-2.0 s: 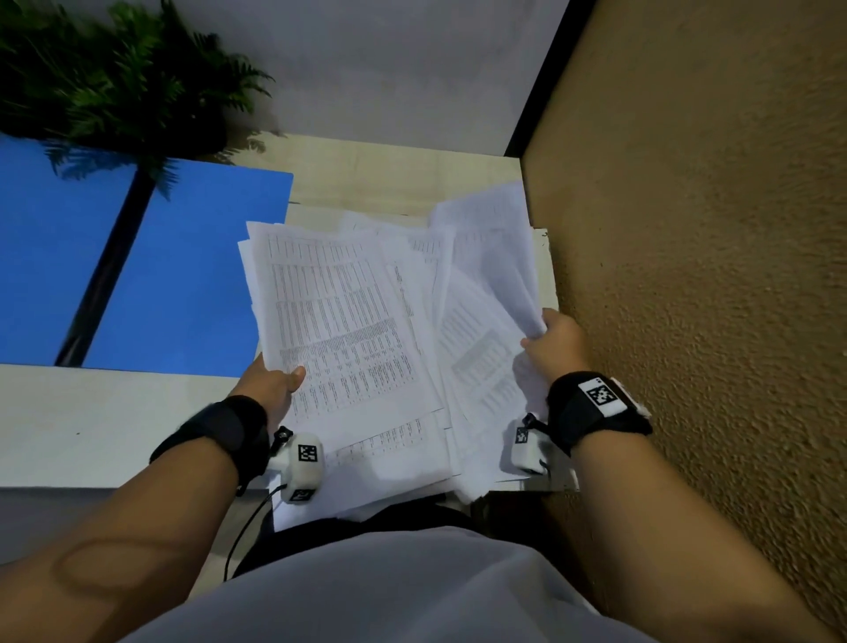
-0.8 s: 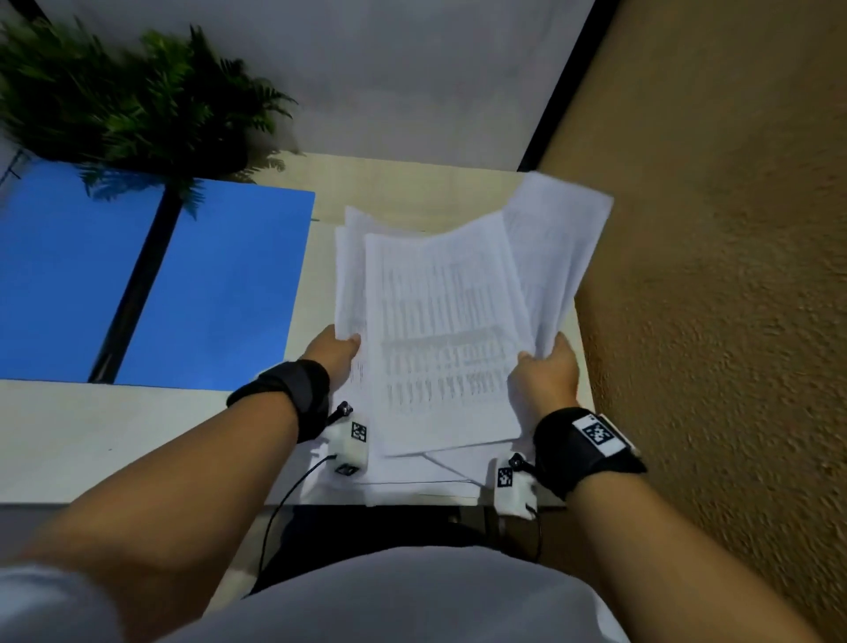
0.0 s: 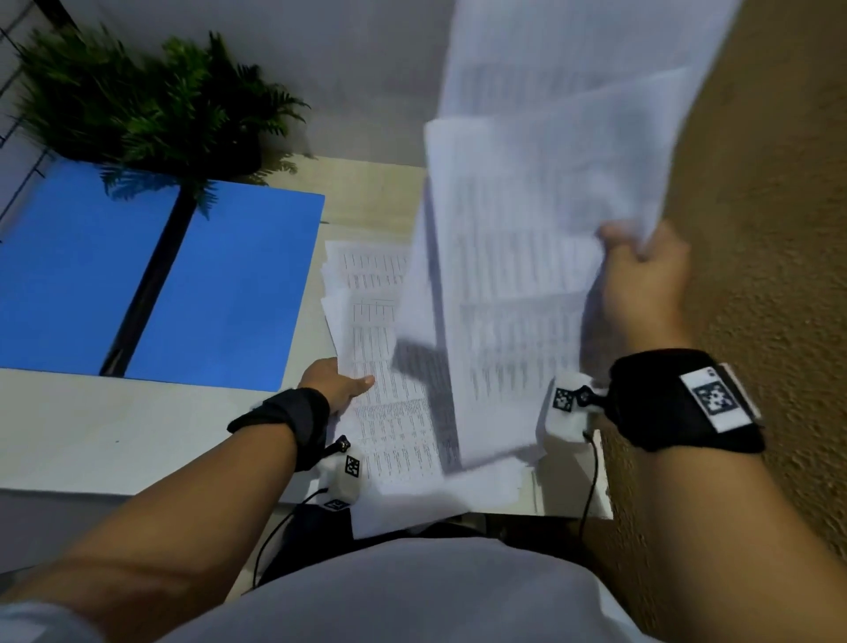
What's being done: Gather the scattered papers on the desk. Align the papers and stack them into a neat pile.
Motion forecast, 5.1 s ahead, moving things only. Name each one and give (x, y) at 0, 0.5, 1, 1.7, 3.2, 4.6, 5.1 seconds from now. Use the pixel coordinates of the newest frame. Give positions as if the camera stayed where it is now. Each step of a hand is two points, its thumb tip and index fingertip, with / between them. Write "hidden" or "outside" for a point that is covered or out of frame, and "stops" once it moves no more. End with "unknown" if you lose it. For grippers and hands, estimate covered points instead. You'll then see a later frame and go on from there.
stack of printed white papers: (430, 365) (418, 372) (418, 372) (423, 370) (452, 253) (446, 257) (443, 258)
left hand: (373, 377)/(360, 387) (364, 370)/(355, 368) (356, 354)/(341, 359) (391, 365)/(365, 357) (409, 275)/(395, 230) (381, 150)/(347, 124) (358, 138)/(338, 121)
right hand: (602, 224)/(600, 217) (509, 345)/(511, 340) (448, 367)/(467, 360) (491, 346)/(510, 345) (489, 262)/(518, 226) (542, 202)/(587, 151) (612, 202)/(608, 195)

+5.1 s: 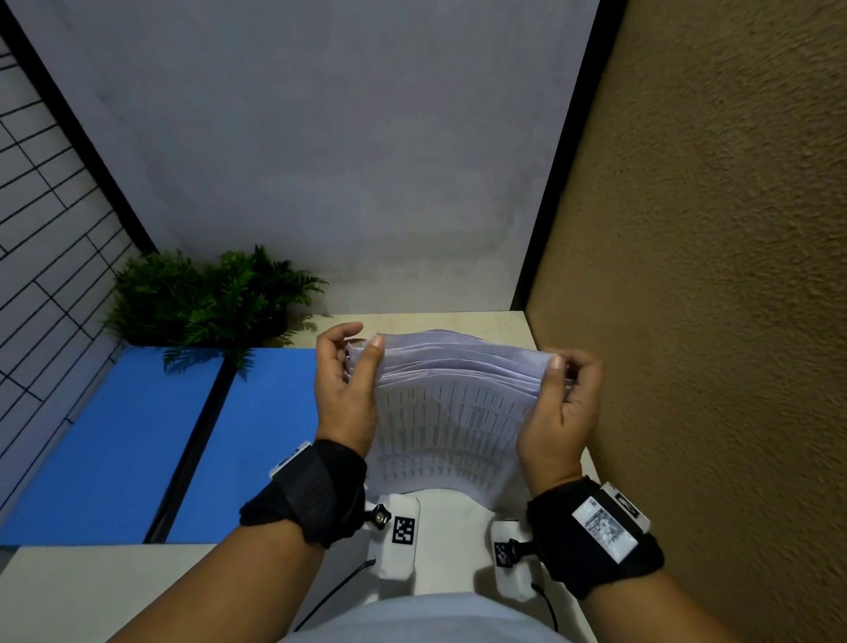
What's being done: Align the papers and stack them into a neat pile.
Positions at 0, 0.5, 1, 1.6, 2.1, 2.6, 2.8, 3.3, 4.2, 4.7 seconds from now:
left hand: (380, 338)/(365, 324) (365, 341)/(368, 348) (410, 356)/(383, 336) (418, 388)/(406, 368) (417, 373)/(380, 346) (395, 353)/(378, 344) (400, 337)/(385, 341) (370, 343)/(377, 345) (419, 388)/(389, 350) (425, 393)/(389, 352)
right hand: (558, 360)/(555, 356) (536, 359)/(533, 359) (472, 384)/(516, 337) (490, 402)/(501, 384) (527, 351)/(524, 344) (557, 359)/(547, 346) (512, 371)/(507, 357) (509, 366)/(514, 342) (496, 361)/(506, 336) (492, 359)/(514, 339)

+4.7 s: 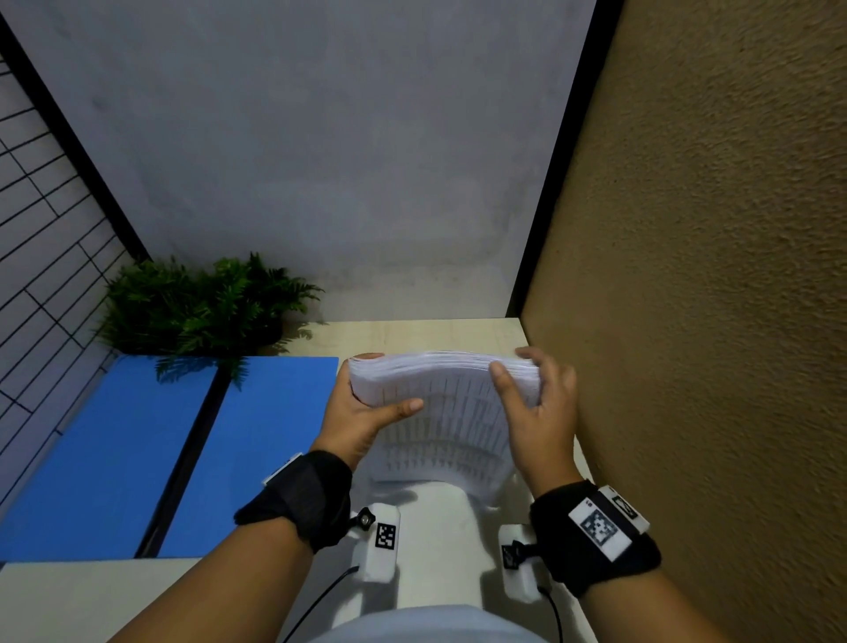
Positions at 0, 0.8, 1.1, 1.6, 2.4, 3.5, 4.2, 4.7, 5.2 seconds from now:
stack of printed white papers: (443, 420) (448, 413) (442, 421) (439, 420) (451, 396) (439, 413) (438, 416) (439, 417) (448, 413)
left hand: (423, 404)/(386, 362) (416, 396)/(401, 370) (420, 381)/(371, 335) (426, 402)/(367, 333) (422, 396)/(392, 349) (390, 359)/(390, 350) (411, 381)/(376, 335) (432, 407)/(358, 330) (416, 407)/(399, 385)
right hand: (490, 370)/(512, 349) (487, 403)/(504, 372) (486, 397)/(522, 346) (494, 385)/(506, 365) (471, 408)/(507, 363) (474, 395)/(512, 342) (490, 392)/(504, 355) (489, 384)/(501, 362) (483, 396)/(500, 378)

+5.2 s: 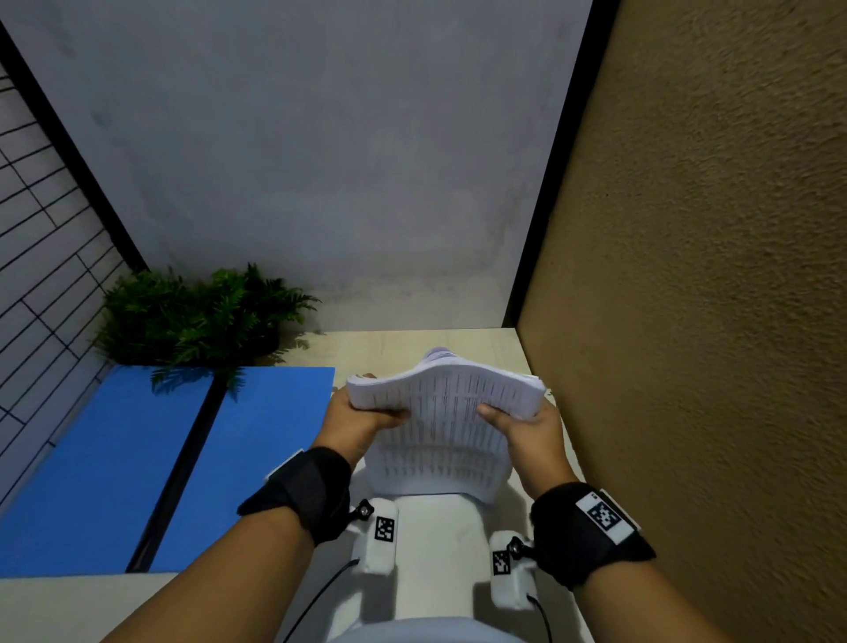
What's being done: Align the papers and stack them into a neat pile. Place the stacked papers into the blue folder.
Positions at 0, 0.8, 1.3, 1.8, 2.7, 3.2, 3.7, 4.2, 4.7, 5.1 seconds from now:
stack of printed white papers: (443, 424) (430, 424) (437, 418) (432, 420) (442, 451) (431, 452) (432, 452) (441, 442) (427, 459) (404, 406)
left hand: (411, 418)/(395, 396) (390, 376)/(359, 341) (375, 353)/(360, 347) (366, 397)/(362, 387) (363, 447)/(348, 427) (341, 410)/(345, 418) (372, 457)/(348, 425) (371, 441)/(354, 417) (372, 456)/(357, 427) (325, 420)/(280, 417)
right hand: (477, 407)/(495, 389) (463, 401)/(503, 350) (473, 407)/(484, 391) (490, 428)/(517, 421) (524, 455)/(538, 435) (530, 446)/(510, 430) (510, 469)/(524, 418) (510, 447)/(525, 427) (498, 444)/(499, 426) (457, 406)/(457, 400)

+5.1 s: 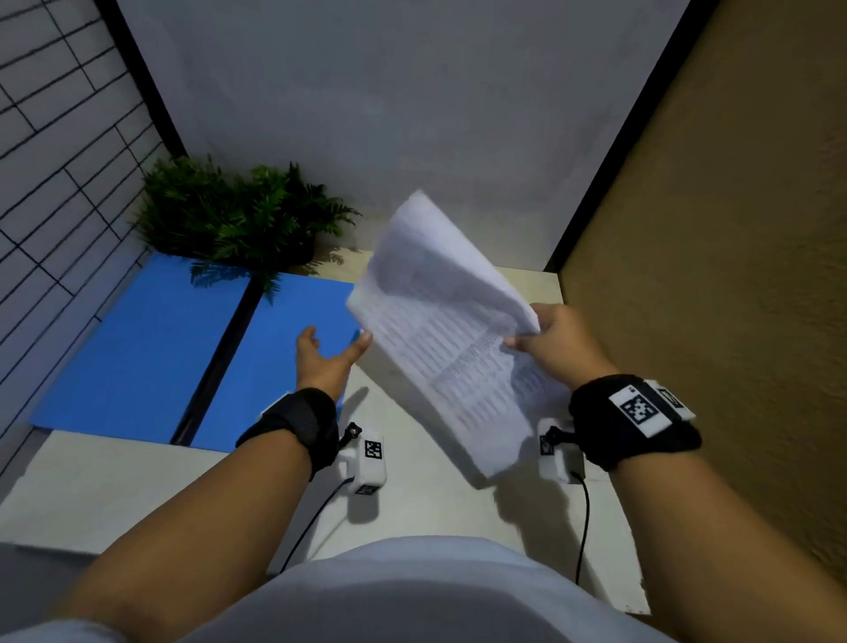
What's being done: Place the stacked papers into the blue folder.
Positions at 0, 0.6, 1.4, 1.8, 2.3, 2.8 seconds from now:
stack of printed white papers: (450, 331) (334, 345) (315, 383) (327, 387) (333, 383) hidden
blue folder with black spine: (221, 355) (221, 355) (221, 355) (235, 387) (234, 369) (312, 380)
left hand: (366, 335)/(319, 326) (255, 356)/(243, 366) (216, 486)/(220, 471) (135, 434)/(92, 435) (217, 386)/(213, 348) (282, 409)/(264, 376)
right hand: (506, 340)/(507, 333) (373, 374)/(373, 353) (348, 400)/(359, 388) (352, 403)/(375, 389) (356, 401)/(385, 386) (381, 360)/(370, 390)

